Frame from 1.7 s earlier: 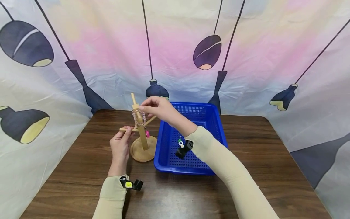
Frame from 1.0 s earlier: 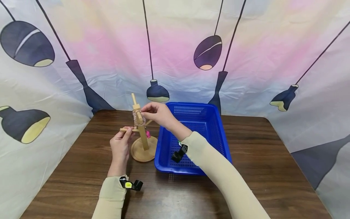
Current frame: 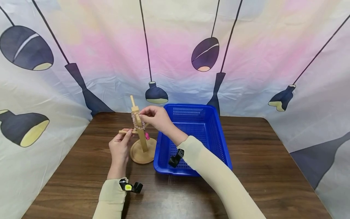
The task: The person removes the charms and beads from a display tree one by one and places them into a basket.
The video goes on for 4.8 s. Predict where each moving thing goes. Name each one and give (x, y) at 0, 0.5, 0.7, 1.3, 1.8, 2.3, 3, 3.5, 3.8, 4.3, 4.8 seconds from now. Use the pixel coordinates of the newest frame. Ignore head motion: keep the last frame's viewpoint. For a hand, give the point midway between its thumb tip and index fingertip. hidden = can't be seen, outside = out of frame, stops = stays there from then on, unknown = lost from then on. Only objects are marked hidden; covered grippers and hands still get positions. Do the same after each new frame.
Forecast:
lilac bead bracelet with charm: (137, 121) (138, 122) (138, 122) (138, 123) (139, 124) (140, 125) (140, 126) (141, 127) (141, 127) (148, 129) (164, 130)
right hand: (134, 116) (135, 116) (135, 116) (135, 117) (136, 118) (137, 120) (137, 121) (137, 121) (137, 121) (143, 123) (158, 124)

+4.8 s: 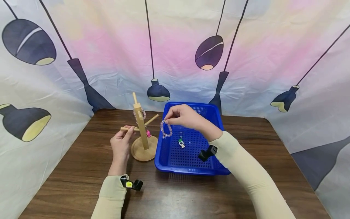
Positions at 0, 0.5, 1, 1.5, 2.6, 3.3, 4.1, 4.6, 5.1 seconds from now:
lilac bead bracelet with charm: (166, 128) (173, 134) (173, 140) (174, 146) (174, 144) stops
right hand: (161, 122) (169, 129) (169, 135) (170, 141) (171, 137) stops

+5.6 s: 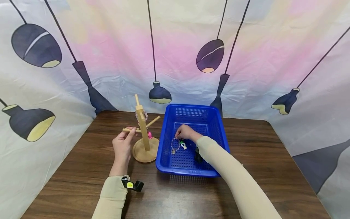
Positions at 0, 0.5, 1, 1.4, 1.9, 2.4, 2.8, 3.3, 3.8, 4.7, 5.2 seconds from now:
right hand: (171, 139) (172, 139) (172, 138) (173, 133) (174, 125) (174, 116) (171, 115) (161, 116) (155, 116) (154, 118) (154, 121)

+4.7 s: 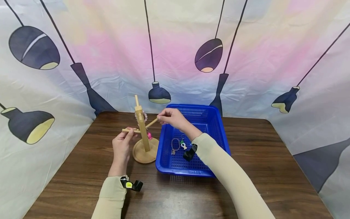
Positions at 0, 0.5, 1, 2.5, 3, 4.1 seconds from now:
left hand: (128, 129) (128, 128) (130, 126) (138, 121) (139, 121) (127, 119)
right hand: (153, 119) (153, 121) (154, 126) (145, 138) (143, 139) (142, 139)

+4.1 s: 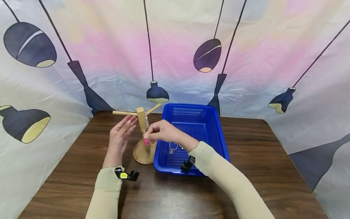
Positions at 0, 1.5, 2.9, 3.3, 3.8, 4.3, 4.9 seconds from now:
left hand: (125, 118) (120, 110) stops
right hand: (140, 139) (141, 139) (145, 133) stops

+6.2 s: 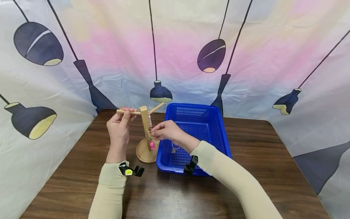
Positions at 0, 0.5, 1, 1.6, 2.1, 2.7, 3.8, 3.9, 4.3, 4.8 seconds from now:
pink charm keychain: (152, 143) (152, 144) (152, 144) (154, 145) (156, 144) (165, 137) (178, 146) (178, 147) (179, 149) (181, 152)
right hand: (147, 134) (148, 135) (148, 136) (148, 137) (151, 136) (159, 129) (172, 139) (173, 140) (174, 143) (176, 144)

